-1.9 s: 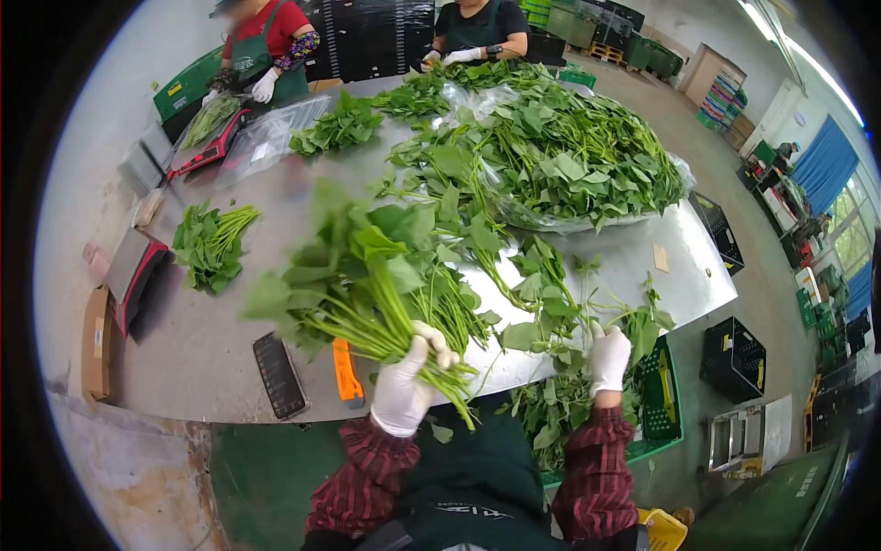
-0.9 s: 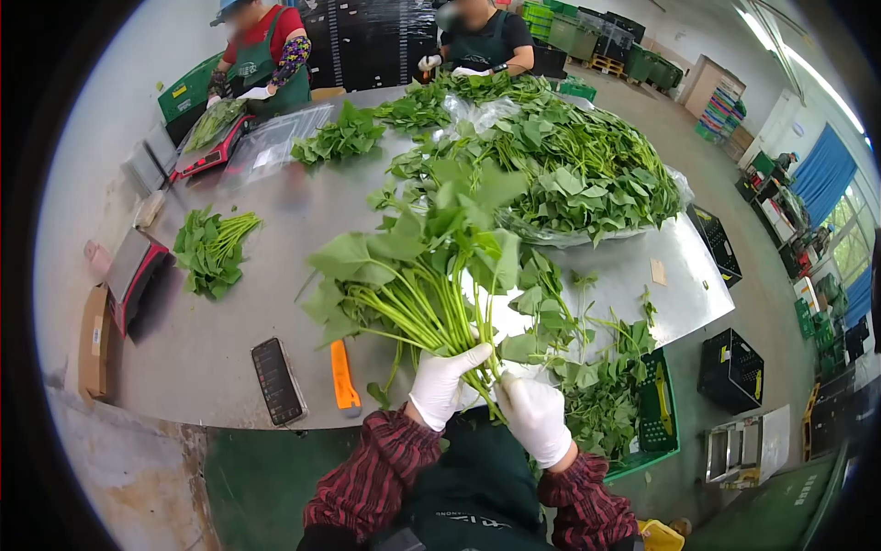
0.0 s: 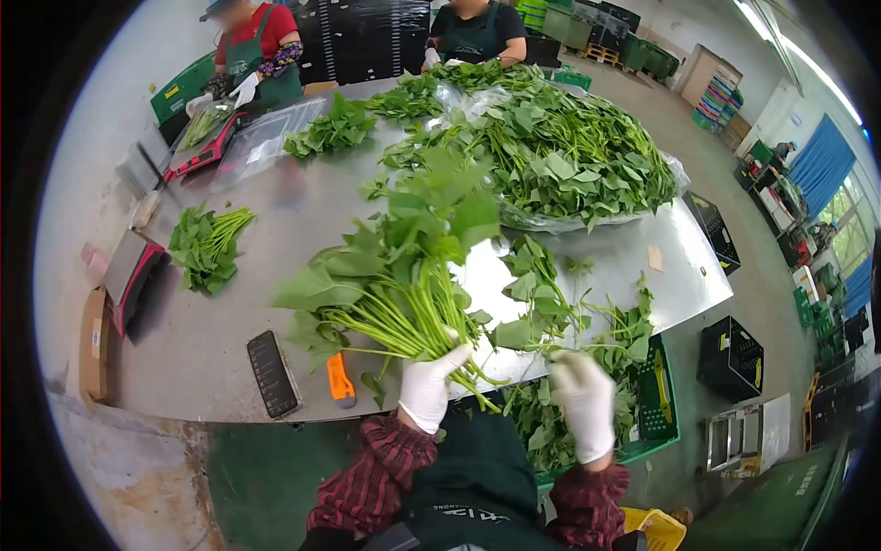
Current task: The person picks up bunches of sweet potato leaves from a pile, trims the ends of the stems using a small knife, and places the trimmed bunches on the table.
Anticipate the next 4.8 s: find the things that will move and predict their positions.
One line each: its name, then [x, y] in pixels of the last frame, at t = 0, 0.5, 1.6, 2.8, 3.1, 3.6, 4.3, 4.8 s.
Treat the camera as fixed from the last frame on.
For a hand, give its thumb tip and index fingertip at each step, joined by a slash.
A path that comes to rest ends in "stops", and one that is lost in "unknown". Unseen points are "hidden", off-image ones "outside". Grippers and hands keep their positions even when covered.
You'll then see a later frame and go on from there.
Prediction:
bunch of sweet potato leaves: [392, 296] [409, 300] [405, 299] [329, 295] [410, 298] [380, 272] [359, 294] [387, 289]
sweet potato sprig: hidden hidden hidden [490, 269] [490, 258] [568, 165] [541, 243] [542, 260]
left hand: [466, 350]/[454, 337] [484, 365]/[477, 353] [453, 354]/[461, 343] [372, 329]/[370, 303] [453, 343]/[454, 328] [422, 288]/[424, 287] [424, 323]/[419, 311] [457, 339]/[451, 323]
right hand: [552, 371]/[564, 355] [488, 375]/[489, 378] [482, 378]/[477, 375] [542, 285]/[541, 302] [513, 301]/[514, 320] [572, 257]/[558, 278] [553, 313]/[545, 332] [552, 323]/[550, 334]

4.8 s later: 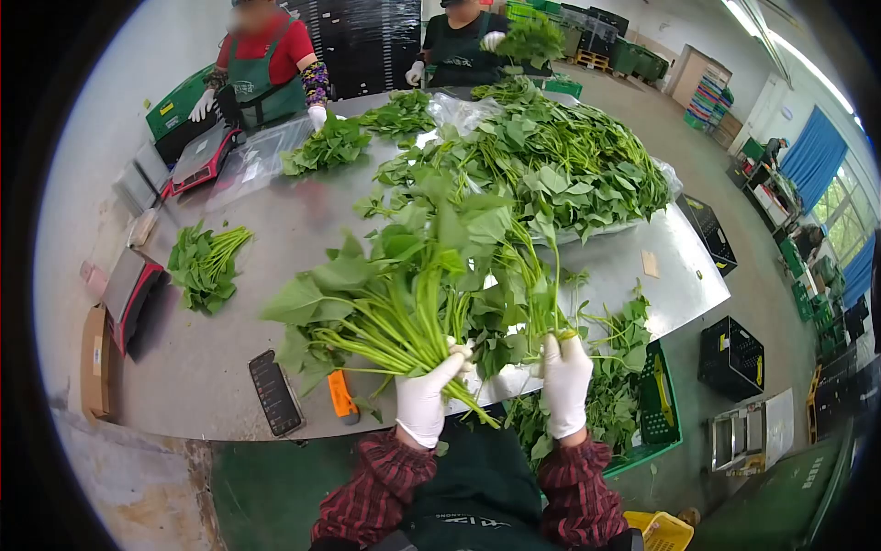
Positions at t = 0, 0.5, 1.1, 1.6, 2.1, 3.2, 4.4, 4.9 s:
bunch of sweet potato leaves: [385, 310] [430, 303] [417, 301] [452, 310] [347, 250] [425, 313] [332, 313] [341, 319]
sweet potato sprig: [537, 275] [524, 304] [550, 268] [602, 299] [631, 287] hidden hidden hidden
left hand: [456, 356]/[450, 342] [497, 355]/[491, 343] [493, 359]/[486, 340] [522, 379]/[516, 360] [417, 307]/[412, 310] [471, 363]/[481, 339] [395, 347]/[387, 333] [409, 343]/[400, 327]
right hand: [549, 337]/[547, 347] [513, 367]/[519, 371] [574, 345]/[580, 360] [554, 348]/[545, 358] [616, 348]/[592, 349] [513, 393]/[495, 412] [448, 315]/[468, 333] [480, 358]/[470, 381]

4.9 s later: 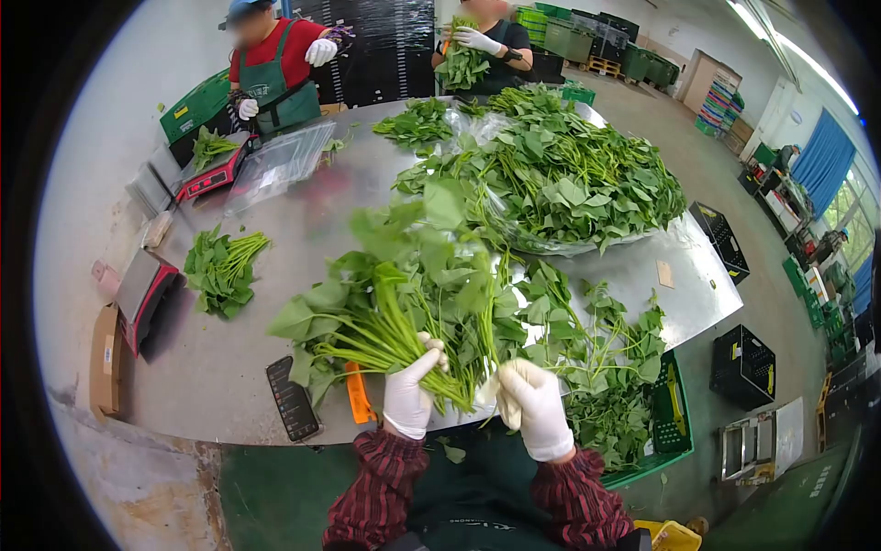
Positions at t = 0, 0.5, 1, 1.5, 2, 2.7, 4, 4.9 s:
bunch of sweet potato leaves: [365, 328] [391, 322] [413, 313] [429, 324] [458, 325] [427, 323] [414, 324] [414, 323]
sweet potato sprig: [475, 289] [488, 303] [490, 308] hidden hidden hidden hidden hidden
left hand: [432, 353]/[423, 337] [468, 365]/[459, 347] [476, 357]/[473, 345] [484, 375]/[483, 359] [501, 386]/[496, 367] [474, 373]/[475, 357] [479, 372]/[467, 351] [466, 368]/[465, 353]
right hand: [504, 369]/[493, 390] [510, 397]/[510, 413] [503, 417]/[514, 422] [538, 385]/[530, 394] [502, 395]/[512, 376] [491, 414]/[494, 407] [501, 394]/[505, 398] [597, 377]/[584, 382]

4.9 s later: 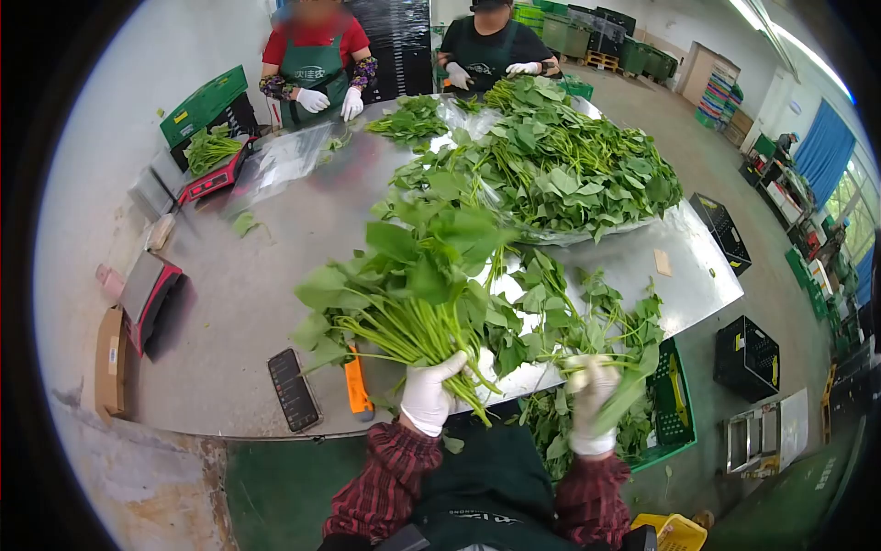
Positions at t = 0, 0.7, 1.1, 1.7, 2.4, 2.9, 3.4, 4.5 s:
bunch of sweet potato leaves: [406, 310] [454, 316] [424, 309] [439, 309] [439, 308] [442, 307] [479, 309] [441, 294]
left hand: [458, 354]/[457, 339] [494, 384]/[497, 360] [472, 362]/[481, 355] [470, 373]/[483, 364] [463, 377]/[478, 366] [461, 376]/[480, 366] [511, 380]/[525, 371] [481, 358]/[475, 339]
right hand: [589, 361]/[577, 367] [494, 365]/[503, 368] [549, 386]/[553, 380] [527, 364]/[522, 361] [485, 332]/[498, 317] [493, 331]/[499, 328] [564, 328]/[563, 333] [545, 359]/[544, 373]

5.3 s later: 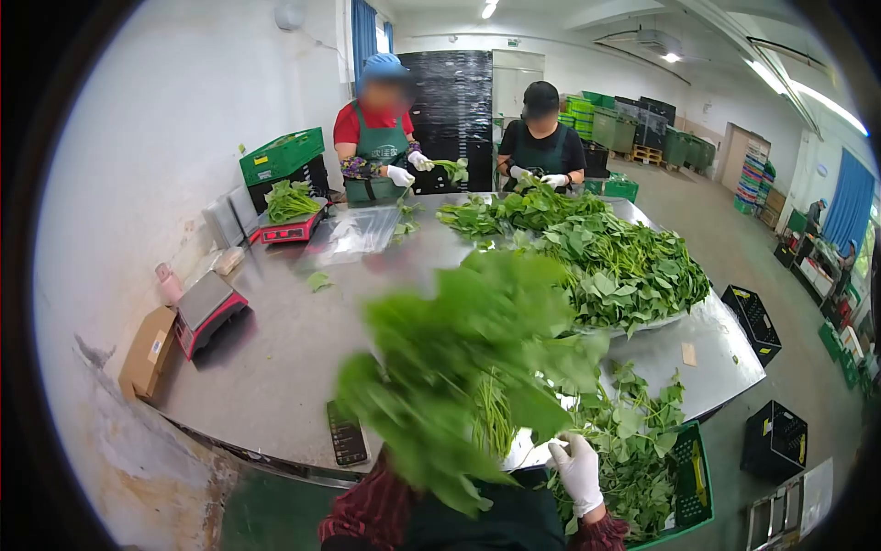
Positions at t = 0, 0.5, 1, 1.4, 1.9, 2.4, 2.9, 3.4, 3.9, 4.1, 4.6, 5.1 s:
bunch of sweet potato leaves: [454, 379] [493, 371] [525, 373] [521, 374] [531, 390] [535, 387] [531, 388] [532, 389] [533, 390] [535, 389] [519, 353] [488, 357]
left hand: [474, 386]/[470, 366] [533, 429]/[530, 407] [553, 436]/[552, 419] [551, 434]/[550, 421] [564, 453]/[557, 442] [555, 456]/[554, 449] [550, 449]/[547, 443] [546, 458]/[543, 446] [544, 461]/[540, 452] [546, 455]/[543, 451] [511, 418]/[510, 413] [437, 340]/[446, 315]
right hand: [553, 446]/[561, 439] [505, 459]/[535, 423] [512, 452]/[524, 433] [514, 455]/[531, 439] [556, 390]/[558, 366] [575, 376]/[582, 374] [630, 397]/[630, 398] [561, 389]/[558, 376] [571, 396]/[573, 387] [578, 391]/[578, 385] [688, 390]/[681, 398] [655, 439]/[652, 446]

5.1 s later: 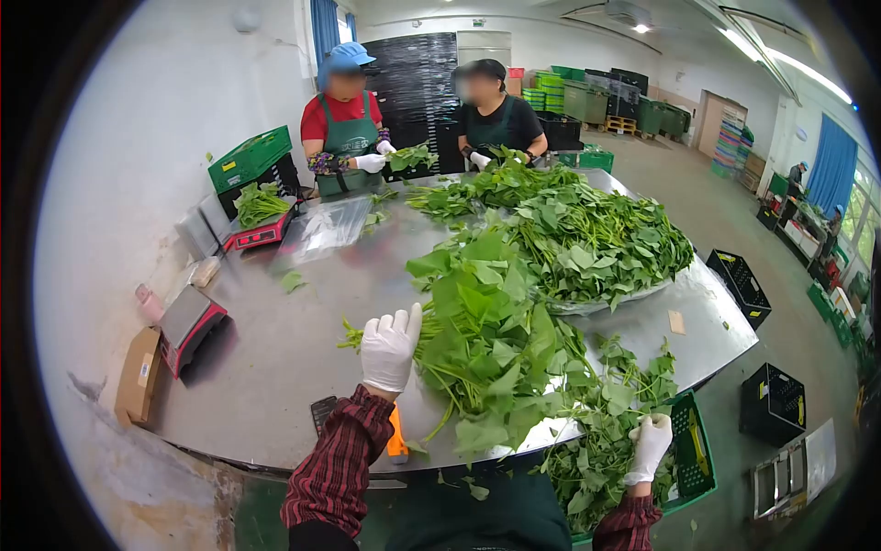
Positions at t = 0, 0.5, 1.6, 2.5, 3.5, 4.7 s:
bunch of sweet potato leaves: [461, 344] [482, 369] [436, 310] [451, 356] [363, 518] [545, 507]
small orange-handled knife: [396, 435] [396, 435] [396, 435] [396, 435] [392, 404] [612, 511]
left hand: [407, 332]/[414, 305] [421, 348]/[438, 321] [473, 364]/[478, 354] [448, 465]/[463, 442] [377, 490]/[379, 494] [582, 472]/[579, 463]
right hand: [648, 416]/[645, 422] [601, 386]/[602, 379] [526, 418]/[549, 389] [476, 444]/[480, 427] [392, 406]/[398, 404] [604, 512]/[610, 516]

